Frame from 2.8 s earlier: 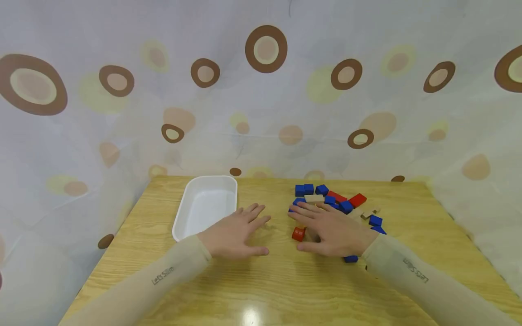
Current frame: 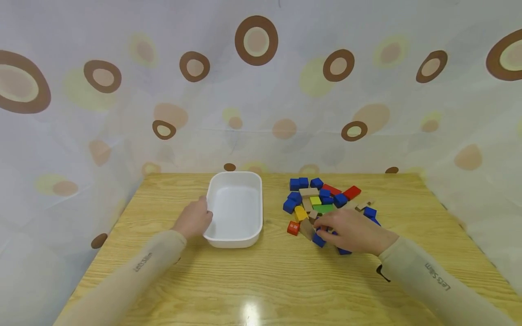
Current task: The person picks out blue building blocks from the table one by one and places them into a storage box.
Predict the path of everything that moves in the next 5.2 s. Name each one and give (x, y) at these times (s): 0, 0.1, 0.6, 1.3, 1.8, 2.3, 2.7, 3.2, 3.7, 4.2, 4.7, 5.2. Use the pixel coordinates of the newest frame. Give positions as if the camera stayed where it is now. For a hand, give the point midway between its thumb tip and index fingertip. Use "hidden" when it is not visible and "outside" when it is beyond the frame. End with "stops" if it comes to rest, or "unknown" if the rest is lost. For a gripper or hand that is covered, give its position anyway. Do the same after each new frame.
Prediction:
white plastic storage box: (234, 209) (238, 209) (249, 209) (255, 210) stops
blue cube block: (294, 197) (294, 197) (294, 197) (294, 197) (294, 197) (293, 198) (298, 188) (273, 186) (254, 195) (249, 205) stops
left hand: (216, 205) (219, 205) (230, 203) (235, 205) stops
right hand: (319, 230) (319, 230) (315, 228) (302, 198) (296, 196) (297, 198) (300, 189) (276, 186) (259, 196) (257, 201) (267, 196) (295, 197)

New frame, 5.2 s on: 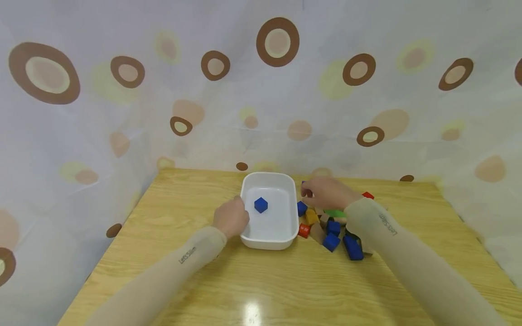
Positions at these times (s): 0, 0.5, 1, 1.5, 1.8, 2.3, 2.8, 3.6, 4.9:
blue cube block: (302, 208) (302, 208) (302, 207) (306, 198) (303, 191) (282, 188) (272, 190) (274, 196) (273, 196)
right hand: (307, 199) (303, 204) (300, 206) (307, 198) (304, 193) (285, 189) (275, 190) (276, 192) (323, 225)

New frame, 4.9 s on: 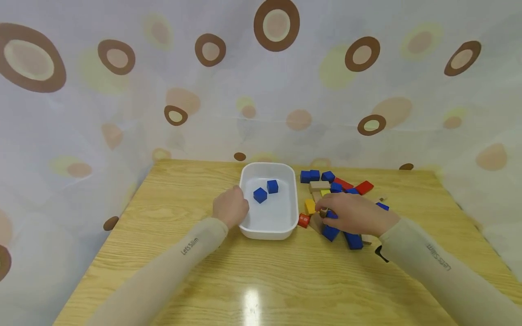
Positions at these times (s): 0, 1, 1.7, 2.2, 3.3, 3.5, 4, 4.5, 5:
blue cube block: (329, 233) (329, 233) (333, 240) (323, 224) (276, 194) (272, 198) (261, 209) (258, 214) (259, 214)
right hand: (323, 217) (331, 235) (333, 238) (321, 224) (278, 197) (273, 199) (266, 207) (265, 209) (289, 210)

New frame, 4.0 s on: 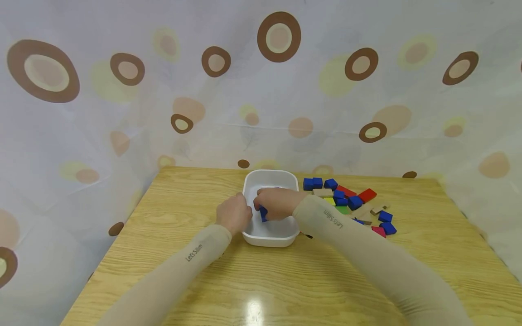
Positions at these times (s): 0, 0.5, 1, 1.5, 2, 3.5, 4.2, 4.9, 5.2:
long blue rectangular block: (356, 250) (356, 250) (356, 250) (356, 250) (356, 250) (355, 249) (349, 245) (311, 214) (297, 205)
right hand: (269, 212) (268, 214) (291, 215) (326, 223) (349, 241) (354, 250) (353, 240) (316, 208) (301, 199)

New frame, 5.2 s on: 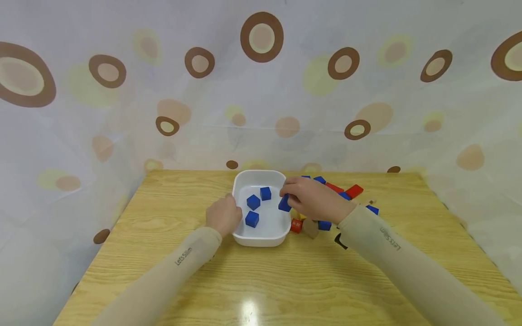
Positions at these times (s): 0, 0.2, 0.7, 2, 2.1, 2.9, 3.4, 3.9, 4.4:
long blue rectangular block: (285, 204) (280, 205) (269, 210) stops
right hand: (289, 198) (280, 198) (270, 201) (291, 204) (298, 205) (328, 224) stops

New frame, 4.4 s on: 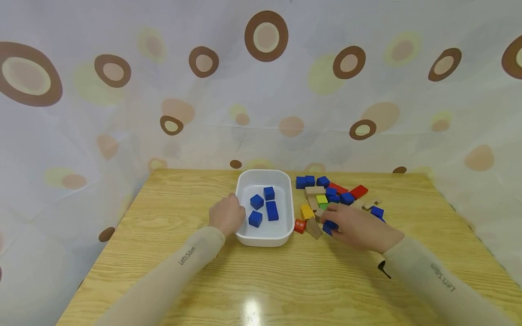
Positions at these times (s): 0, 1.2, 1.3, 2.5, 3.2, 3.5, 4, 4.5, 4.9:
blue cube block: (330, 226) (277, 191) (274, 188) (253, 188) stops
right hand: (329, 227) (277, 195) (274, 193) (257, 186) (264, 189) (278, 197) (310, 208) (338, 221) (346, 228)

